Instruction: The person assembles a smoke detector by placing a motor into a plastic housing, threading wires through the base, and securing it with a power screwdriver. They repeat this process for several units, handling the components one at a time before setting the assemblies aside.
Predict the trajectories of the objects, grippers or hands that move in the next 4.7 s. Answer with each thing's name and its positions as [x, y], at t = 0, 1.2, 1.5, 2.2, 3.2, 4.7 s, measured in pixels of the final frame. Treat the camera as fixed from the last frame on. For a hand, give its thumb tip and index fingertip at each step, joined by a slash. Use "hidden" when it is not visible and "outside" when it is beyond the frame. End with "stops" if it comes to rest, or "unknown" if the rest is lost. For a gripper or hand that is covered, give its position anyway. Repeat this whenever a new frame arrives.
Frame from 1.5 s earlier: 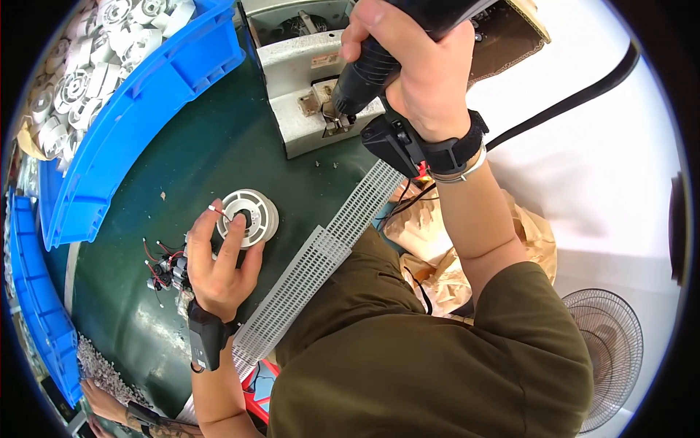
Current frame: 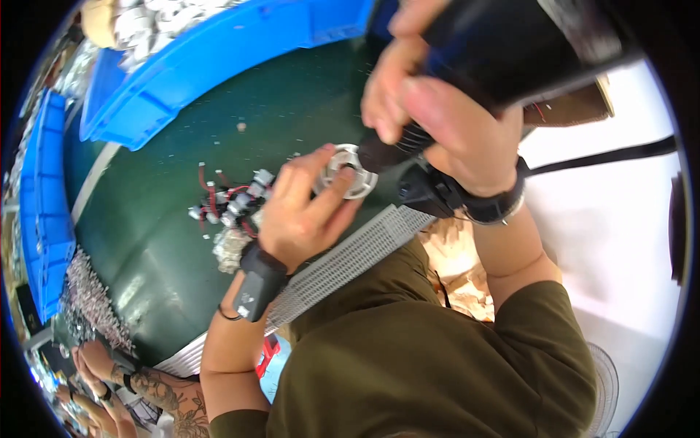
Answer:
black power screwdriver: [492, 60] outside outside outside [316, 10] [316, 10]
round white plastic housing: [348, 172] [140, 195] [140, 203] [142, 226] [142, 226] hidden
left hand: [351, 199]/[352, 175] [154, 189]/[145, 185] [164, 184]/[133, 180] [208, 207]/[188, 195] [202, 211]/[199, 196] [194, 57]/[174, 51]
right hand: [413, 103]/[401, 31] outside outside outside [314, 170]/[302, 152] [264, 208]/[242, 192]

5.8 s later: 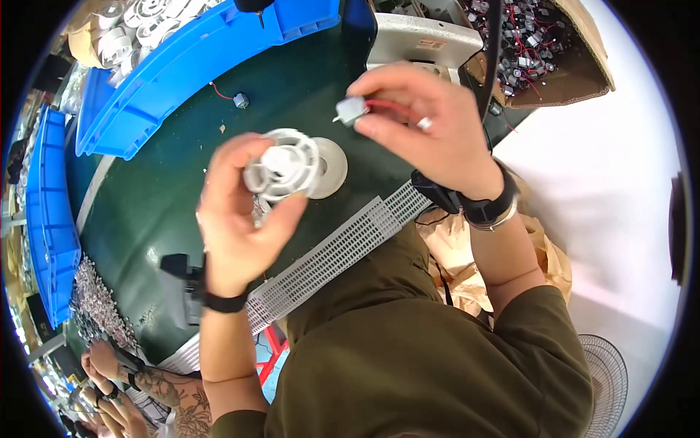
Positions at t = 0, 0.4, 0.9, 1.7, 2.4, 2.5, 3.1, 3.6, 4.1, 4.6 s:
black power screwdriver: [253, 4] [253, 4] [253, 4] [253, 4] [253, 4] [253, 4] [253, 4] outside [498, 32] [495, 57]
round white plastic housing: [284, 164] [324, 163] [318, 166] [303, 174] [320, 163] [319, 164] [310, 165] [318, 168] [311, 163] [305, 171]
small motor with red wires: [351, 109] [351, 108] [324, 156] [323, 159] [322, 162] [321, 159] [319, 165] [318, 170] [308, 166] [302, 174]
left hand: [302, 193]/[274, 142] [333, 182]/[321, 124] [333, 188]/[306, 126] [333, 184]/[299, 130] [337, 187]/[311, 127] [335, 186]/[311, 127] [334, 190]/[315, 130] [334, 195]/[323, 169] [312, 193]/[307, 166] [304, 199]/[303, 171]
right hand: [360, 133]/[347, 101] [366, 127]/[353, 89] [328, 170]/[323, 141] [310, 178]/[304, 165] [333, 154]/[323, 144] [329, 159]/[319, 146] [345, 178]/[323, 174] unknown

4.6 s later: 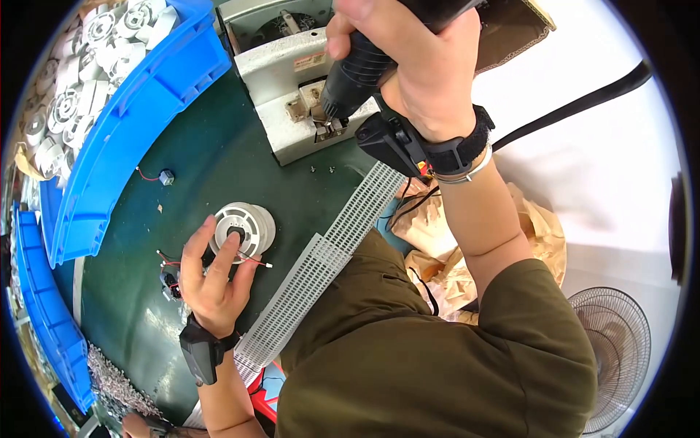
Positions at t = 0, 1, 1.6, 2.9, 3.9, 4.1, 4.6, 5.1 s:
black power screwdriver: [381, 46] [194, 152] [176, 163] [62, 122] [62, 122] [62, 122] hidden hidden
round white plastic housing: [238, 231] [244, 226] [246, 225] [102, 330] [111, 346] stops
round white plastic housing: hidden hidden hidden hidden [87, 184] [175, 238] [242, 231] [238, 226]
small motor with red wires: [236, 234] [248, 222] [249, 222] hidden hidden hidden hidden hidden
small motor with red wires: [166, 176] [166, 176] [166, 176] [166, 176] [187, 223] [221, 179] [234, 215] [228, 237]
left hand: [248, 256]/[233, 234] [268, 243]/[244, 228] [271, 243]/[246, 227] [109, 322]/[91, 322] [64, 201]/[74, 188] [170, 263]/[149, 243] [267, 252]/[213, 204] [266, 233]/[212, 201]

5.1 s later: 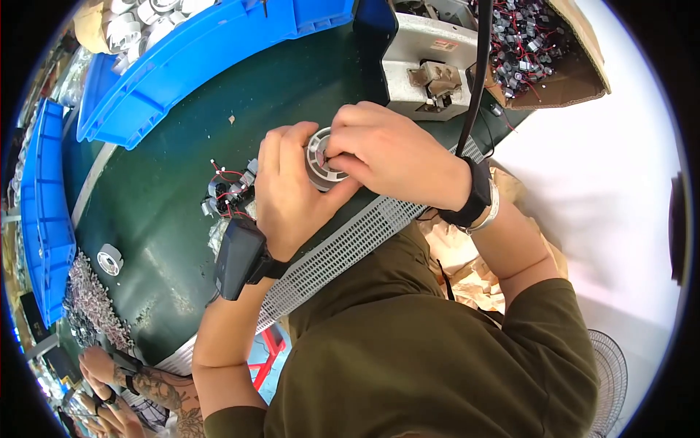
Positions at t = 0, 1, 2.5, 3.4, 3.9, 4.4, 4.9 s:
black power screwdriver: hidden [500, 55] [523, 68] [537, 72] [493, 76] [445, 70] [447, 69]
left hand: [348, 174]/[317, 122] [323, 187]/[321, 157] [326, 191]/[324, 160] [326, 191]/[324, 159] [323, 187]/[320, 157] [339, 186]/[332, 161] [343, 185]/[336, 159]
right hand: [344, 166]/[336, 150] [510, 2]/outside [545, 46]/[553, 15] [525, 44]/[544, 14] [492, 27]/[499, 10] outside outside

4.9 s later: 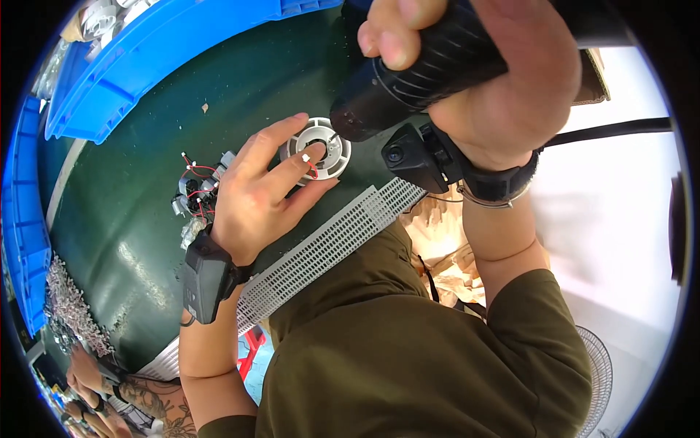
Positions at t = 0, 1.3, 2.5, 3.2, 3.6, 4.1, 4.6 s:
black power screwdriver: [448, 57] outside outside outside outside outside [483, 46]
round white plastic housing: [318, 149] [75, 218] hidden [68, 264] stops
round white plastic housing: hidden hidden [127, 69] [316, 150] [311, 148] [318, 151] [304, 149]
small motor with red wires: hidden hidden [294, 131] [330, 128] [318, 143] [318, 153] [303, 149]
left hand: [322, 180]/[315, 152] [87, 202]/[66, 202] [133, 67]/[143, 32] [334, 172]/[298, 106] [331, 175]/[303, 109] [314, 183]/[319, 142] [298, 181]/[302, 149]
right hand: outside outside [314, 146]/[288, 111] [342, 146]/[337, 115] [320, 155]/[322, 131] unknown

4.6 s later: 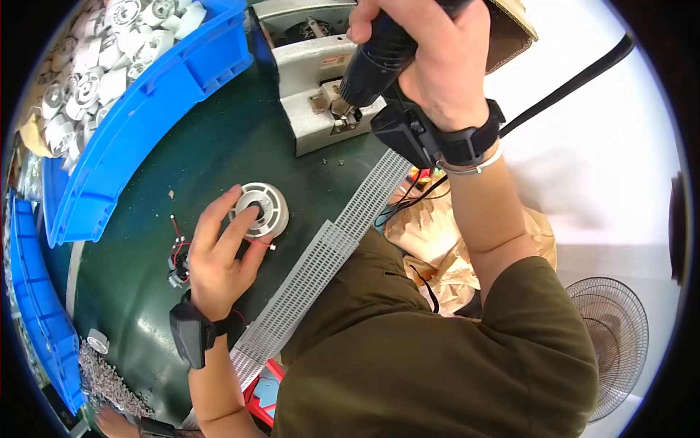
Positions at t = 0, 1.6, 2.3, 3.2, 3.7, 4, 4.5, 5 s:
black power screwdriver: [388, 49] [337, 89] [300, 110] [227, 75] [81, 58] stops
round white plastic housing: [257, 209] [261, 207] [269, 204] [98, 303] hidden hidden hidden [100, 337]
round white plastic housing: hidden hidden hidden hidden hidden hidden [75, 185] [265, 211]
small motor with red wires: hidden hidden hidden hidden hidden hidden [228, 173] [268, 197]
left hand: [262, 237]/[253, 211] [272, 233]/[259, 212] [277, 230]/[265, 209] [102, 294]/[85, 293] [68, 161]/[59, 149] [94, 99]/[96, 68] [94, 191]/[62, 158] [285, 231]/[248, 193]
right hand: outside [218, 52]/[223, 21] [189, 136]/[168, 51] [159, 59]/[186, 8] [227, 253]/[228, 251] [207, 239]/[195, 234] [229, 177]/[218, 167] [284, 205]/[280, 198]

